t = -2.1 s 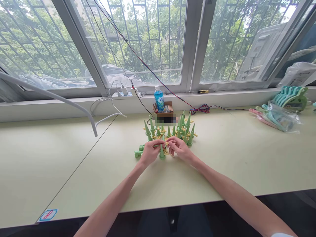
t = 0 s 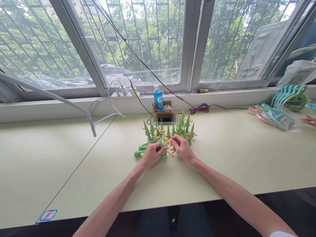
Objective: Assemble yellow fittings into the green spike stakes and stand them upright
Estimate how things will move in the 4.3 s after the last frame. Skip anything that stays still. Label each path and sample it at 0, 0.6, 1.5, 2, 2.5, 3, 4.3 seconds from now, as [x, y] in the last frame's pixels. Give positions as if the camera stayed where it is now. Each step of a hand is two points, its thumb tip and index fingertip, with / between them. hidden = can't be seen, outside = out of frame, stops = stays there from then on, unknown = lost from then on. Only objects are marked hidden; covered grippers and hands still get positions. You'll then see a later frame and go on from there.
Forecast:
yellow fitting: [171, 140] [169, 144] [165, 149] stops
left hand: [168, 147]/[161, 154] [161, 139]/[159, 149] stops
right hand: [171, 140]/[171, 143] [169, 143]/[169, 146] [166, 149]/[166, 148] stops

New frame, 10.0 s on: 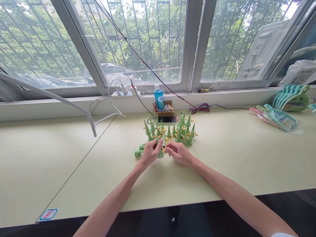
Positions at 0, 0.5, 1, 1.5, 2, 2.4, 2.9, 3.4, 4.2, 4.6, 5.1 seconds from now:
left hand: [163, 141]/[159, 151] [163, 141]/[159, 151] [165, 143]/[159, 152] [165, 144]/[159, 152] [164, 141]/[160, 151] [165, 143]/[158, 152] [166, 145]/[159, 153] [165, 142]/[160, 150] [168, 148]/[165, 148] stops
right hand: [166, 149]/[166, 152] [166, 151]/[167, 151] [166, 149]/[170, 154] [167, 148]/[171, 156] [166, 152]/[166, 151] [165, 152]/[169, 155] [166, 152]/[172, 158] [165, 152]/[166, 151] [167, 149]/[168, 151] [167, 149]/[170, 151] [167, 150]/[171, 152]

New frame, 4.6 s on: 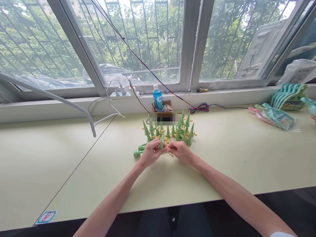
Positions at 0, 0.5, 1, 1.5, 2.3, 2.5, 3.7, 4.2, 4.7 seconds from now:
left hand: [168, 148]/[163, 151] [167, 148]/[159, 153] [167, 148]/[159, 153] [167, 146]/[164, 149] [167, 147]/[165, 150] [168, 147]/[165, 150] [165, 142]/[164, 146] [163, 141]/[163, 143] [164, 142]/[165, 143]

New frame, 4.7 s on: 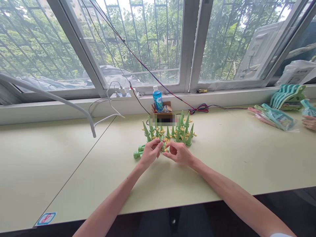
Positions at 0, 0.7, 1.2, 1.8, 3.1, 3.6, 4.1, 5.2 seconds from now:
green spike stake: [162, 145] [162, 144] [162, 144] [163, 144] [162, 144] [162, 144] [155, 140] [168, 127]
left hand: [164, 142]/[165, 143] [166, 144]/[166, 149] [166, 144]/[166, 150] [166, 145]/[165, 151] [166, 144]/[162, 150] [166, 145]/[164, 149] [159, 140]/[158, 142] [171, 121]/[169, 125]
right hand: [164, 154]/[166, 150] [165, 155]/[166, 153] [165, 155]/[166, 154] [165, 155]/[166, 154] [164, 155]/[170, 154] [163, 155]/[166, 151] [169, 144]/[169, 149] [165, 148]/[172, 155]

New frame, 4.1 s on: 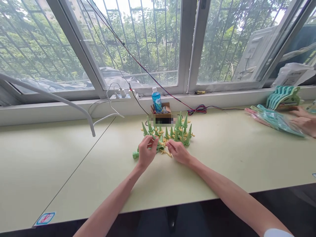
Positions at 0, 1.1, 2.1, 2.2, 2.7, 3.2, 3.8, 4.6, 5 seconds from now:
green spike stake: [154, 140] [166, 128] [167, 131] stops
left hand: [158, 140]/[157, 143] [169, 122]/[168, 126] [161, 129]/[162, 128] [160, 135]/[161, 135] [164, 147]/[163, 143] [163, 147]/[163, 144] [164, 148]/[163, 143] [164, 147]/[163, 144] [164, 147]/[163, 148]

